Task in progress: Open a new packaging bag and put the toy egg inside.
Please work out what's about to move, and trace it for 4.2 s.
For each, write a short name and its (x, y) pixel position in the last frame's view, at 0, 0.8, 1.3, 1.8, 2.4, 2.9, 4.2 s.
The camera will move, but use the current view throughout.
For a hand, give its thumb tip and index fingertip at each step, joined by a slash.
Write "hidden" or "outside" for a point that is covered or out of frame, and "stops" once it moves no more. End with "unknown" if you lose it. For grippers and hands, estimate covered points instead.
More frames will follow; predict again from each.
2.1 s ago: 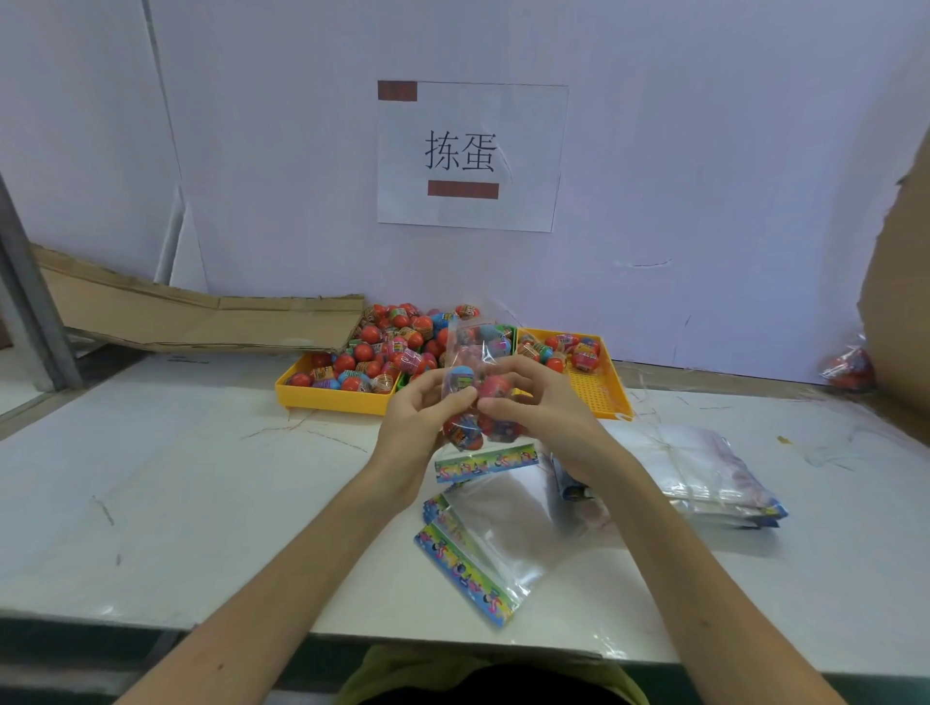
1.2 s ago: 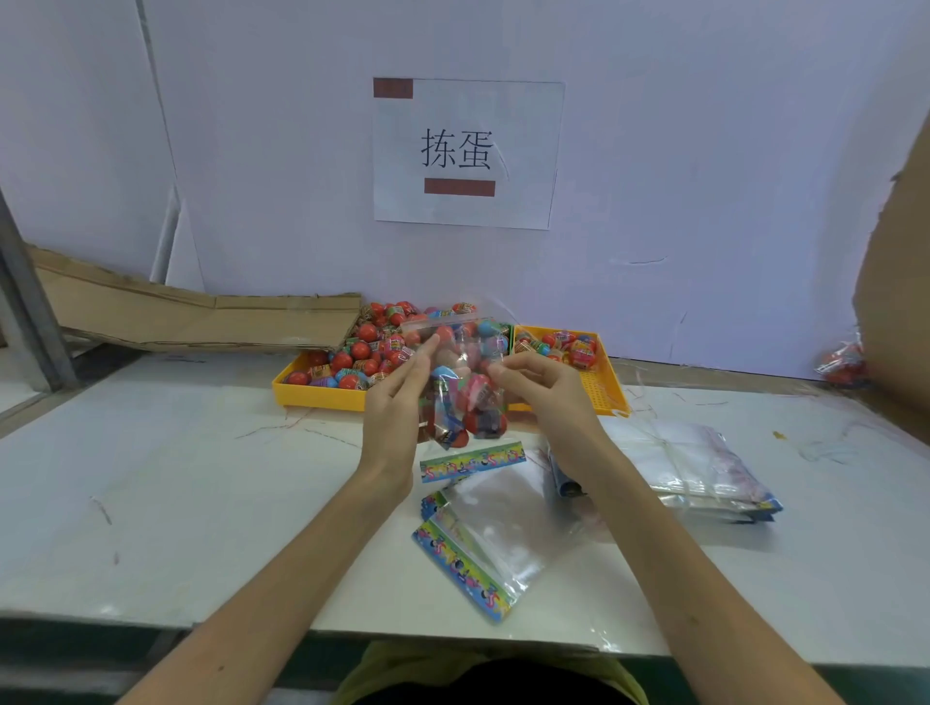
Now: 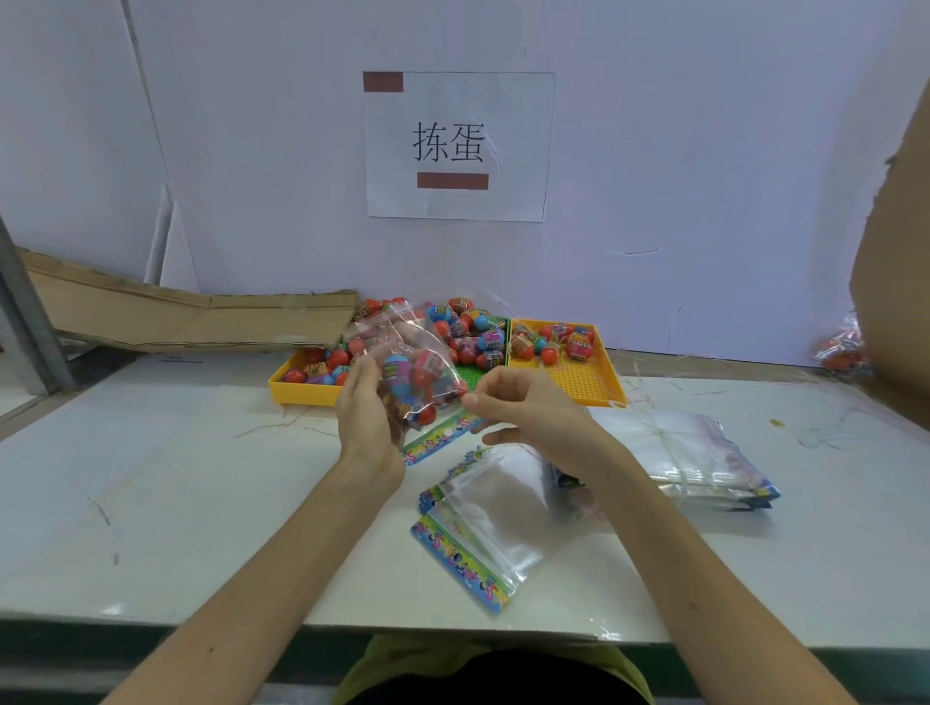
clear packaging bag filled with toy eggs: (416, 381) (426, 397) (413, 400) (452, 433) (463, 386) (495, 360) (523, 404)
left hand: (370, 355)/(396, 345) (378, 332)/(415, 341) (384, 343)/(383, 338) (447, 373)/(450, 369) (410, 350)/(442, 342) (470, 400)/(472, 378) (471, 431)/(489, 403)
right hand: (456, 396)/(470, 404) (478, 384)/(488, 392) (465, 413)/(483, 417) (463, 394)/(468, 402) (496, 357)/(496, 367) (529, 337)/(526, 344) (544, 331)/(556, 338)

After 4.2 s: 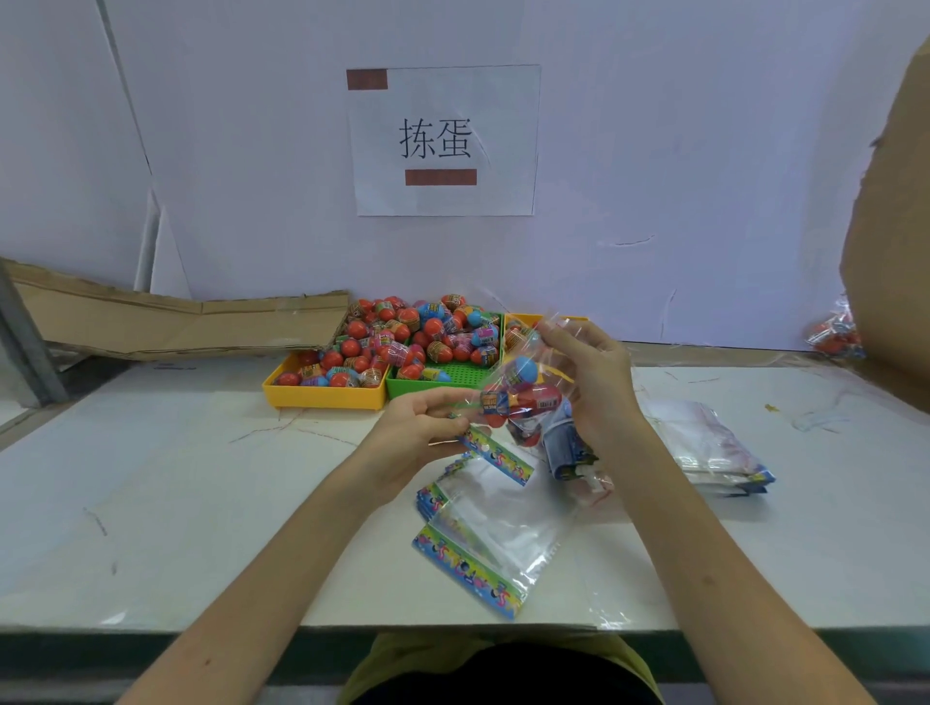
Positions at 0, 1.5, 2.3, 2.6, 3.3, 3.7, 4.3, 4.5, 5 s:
clear packaging bag filled with toy eggs: (517, 398) (459, 365) (436, 358) (442, 358) (476, 403) (476, 410) (466, 398) (471, 404) (462, 421)
left hand: (467, 427)/(483, 399) (447, 368)/(461, 365) (421, 353)/(436, 344) (424, 355)/(438, 348) (445, 367)/(457, 366) (429, 355)/(428, 358) (424, 365)/(428, 370) (423, 361)/(427, 371) (422, 370)/(445, 370)
right hand: (536, 324)/(548, 331) (518, 324)/(510, 329) (490, 346)/(495, 352) (492, 352)/(493, 365) (497, 352)/(492, 359) (498, 354)/(490, 362) (506, 348)/(497, 359) (508, 347)/(498, 354) (489, 363)/(494, 368)

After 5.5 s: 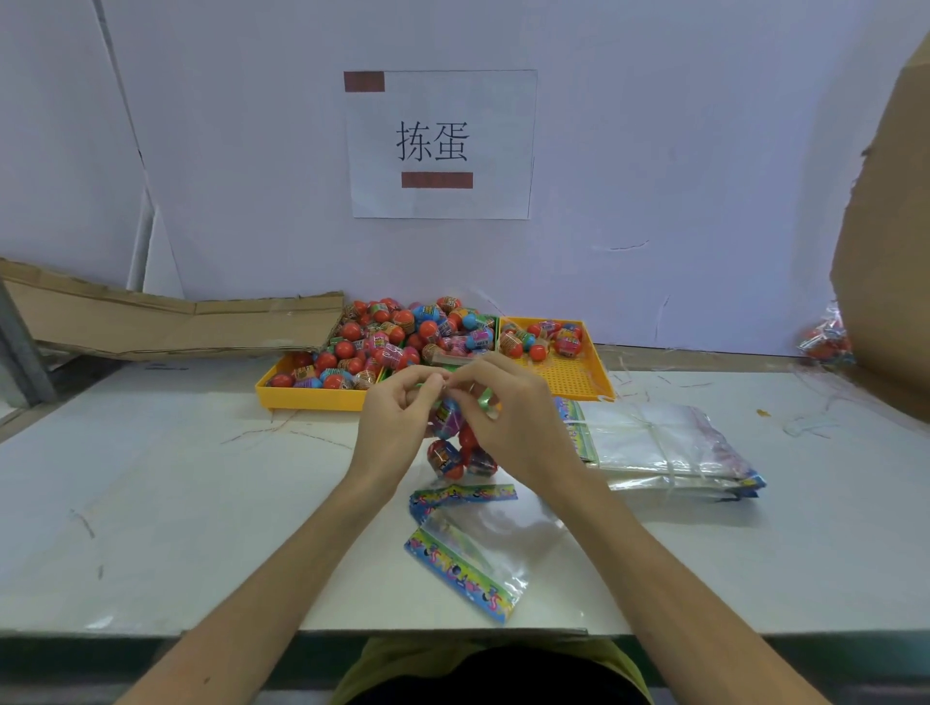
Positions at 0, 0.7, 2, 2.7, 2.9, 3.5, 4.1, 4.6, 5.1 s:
clear packaging bag filled with toy eggs: (458, 436) (476, 460) (455, 437) stops
thin clear adhesive backing strip: hidden hidden hidden (491, 356) (488, 358) (479, 366) (554, 354) (526, 337) (566, 328)
left hand: (436, 374)/(455, 374) (451, 390)/(470, 377) (424, 374)/(442, 373) stops
right hand: (453, 388)/(452, 382) (461, 380)/(459, 375) (492, 349)/(500, 306) (524, 346)/(524, 353) (532, 345)/(528, 351) (497, 364)/(494, 363) (592, 324)/(587, 346) (501, 355)/(495, 327) (583, 321)/(572, 333)

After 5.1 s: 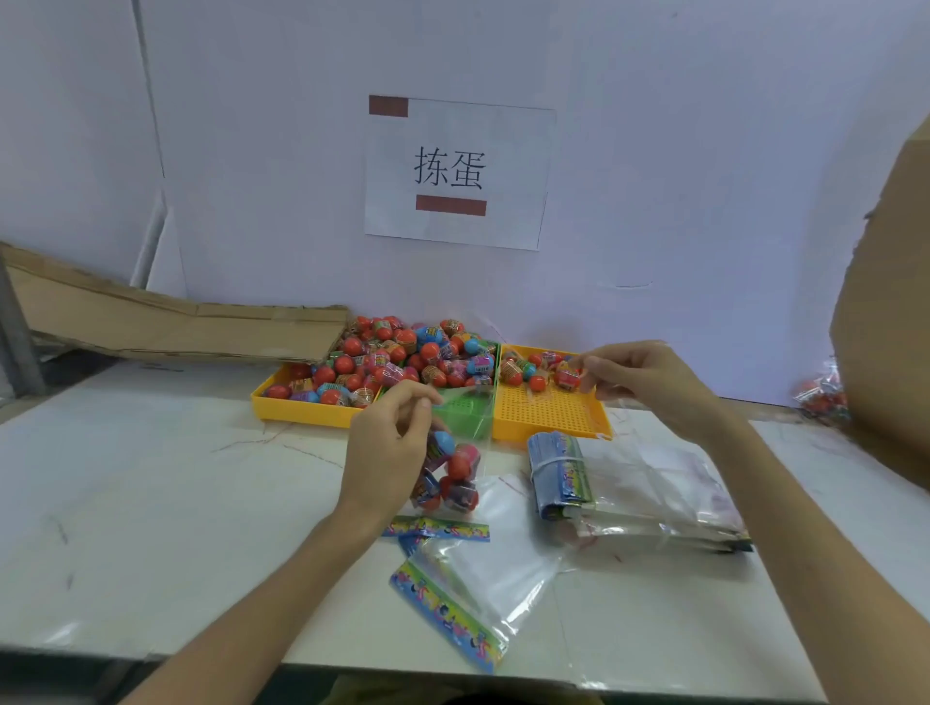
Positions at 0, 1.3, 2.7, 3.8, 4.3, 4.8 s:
clear packaging bag filled with toy eggs: (449, 464) (451, 466) (457, 430) (466, 419) (466, 421) (475, 425)
left hand: (421, 398)/(441, 400) (424, 398)/(444, 400) (407, 379)/(418, 375) (435, 394)/(428, 398) (437, 391)/(428, 390) (440, 399)/(437, 400)
right hand: (588, 357)/(575, 368) (641, 393)/(626, 402) (480, 396)/(472, 400) (497, 387)/(495, 390) (497, 394)/(496, 396) (507, 390)/(488, 381)

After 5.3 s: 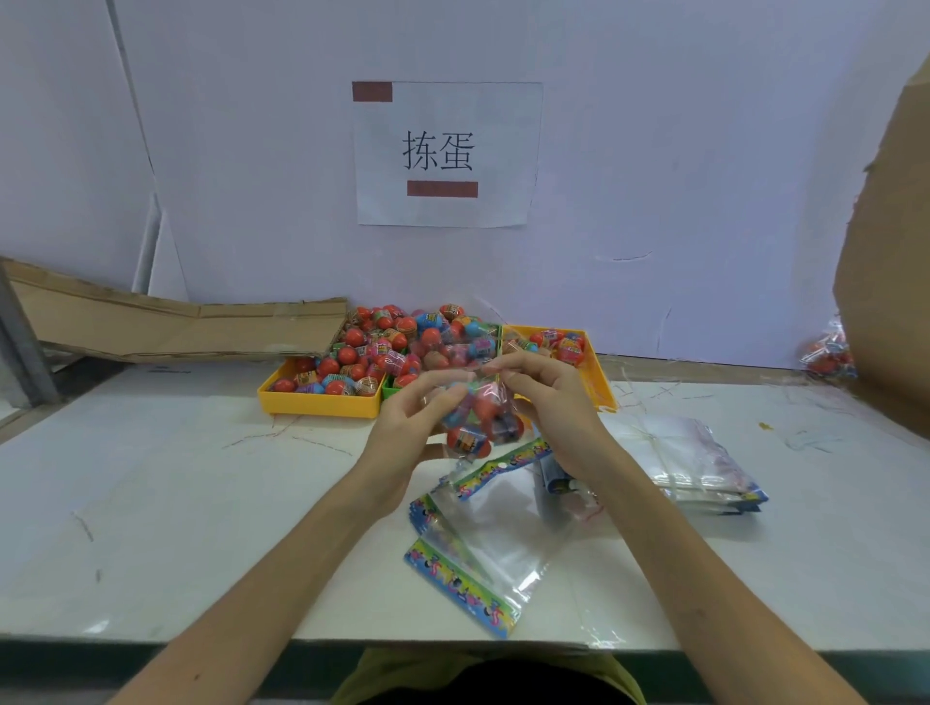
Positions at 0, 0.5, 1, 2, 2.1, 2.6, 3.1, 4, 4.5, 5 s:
clear packaging bag filled with toy eggs: (480, 413) (481, 415) (475, 415) (473, 436) (476, 442) (487, 446) (489, 453) (477, 437) (461, 422) (466, 421)
left hand: (464, 385)/(475, 377) (456, 388)/(478, 369) (468, 390)/(480, 373) (470, 406)/(483, 387) (475, 411)/(486, 394) (483, 407)/(502, 391) (480, 414)/(502, 399) (490, 414)/(496, 404) (473, 401)/(479, 391) (477, 406)/(485, 385)
right hand: (502, 374)/(484, 372) (492, 378)/(486, 378) (490, 376)/(483, 376) (482, 380)/(468, 364) (475, 388)/(465, 365) (481, 386)/(473, 360) (473, 404)/(458, 393) (481, 373)/(475, 368) (504, 356)/(496, 350) (484, 370)/(484, 341)

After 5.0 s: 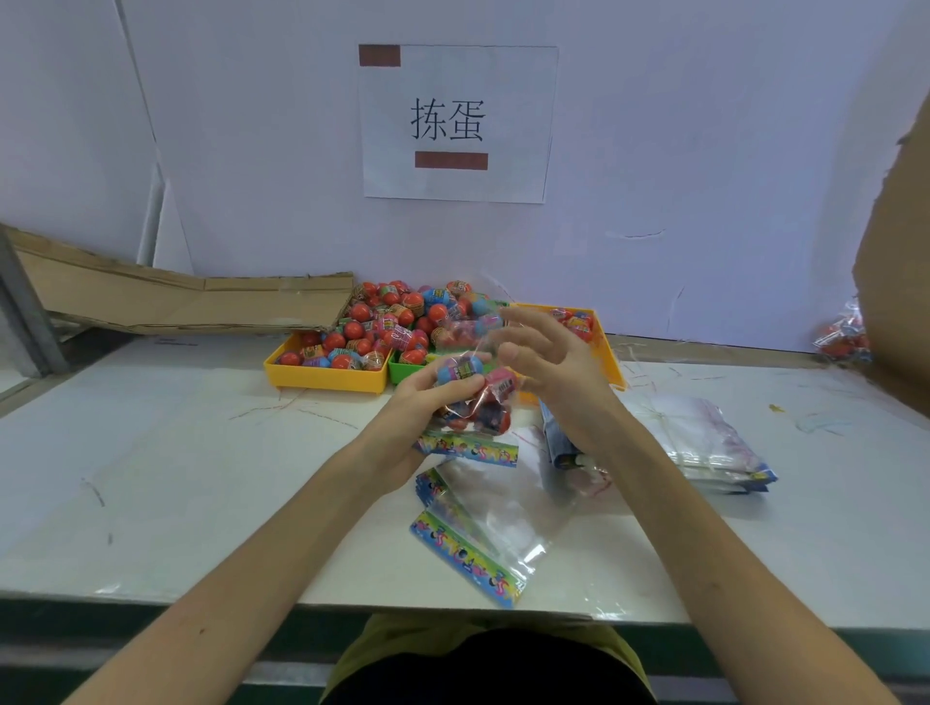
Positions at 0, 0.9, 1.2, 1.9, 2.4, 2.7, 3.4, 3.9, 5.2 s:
clear packaging bag filled with toy eggs: (474, 395) (482, 378) (481, 383) (483, 389) (493, 389) (495, 393) (498, 396) (499, 399) (562, 361)
left hand: (485, 380)/(493, 360) (449, 353)/(469, 336) (444, 361)/(460, 354) (445, 363)/(476, 350) (453, 367)/(477, 366) (451, 370)/(466, 379) (446, 372)/(457, 383) (456, 368)/(462, 384) (532, 349)/(499, 382)
right hand: (493, 344)/(493, 316) (507, 346)/(506, 348) (508, 349)/(504, 347) (506, 349)/(494, 339) (512, 346)/(504, 338) (521, 351)/(497, 341) (525, 353)/(493, 333) (535, 360)/(533, 370) (575, 313)/(565, 305)

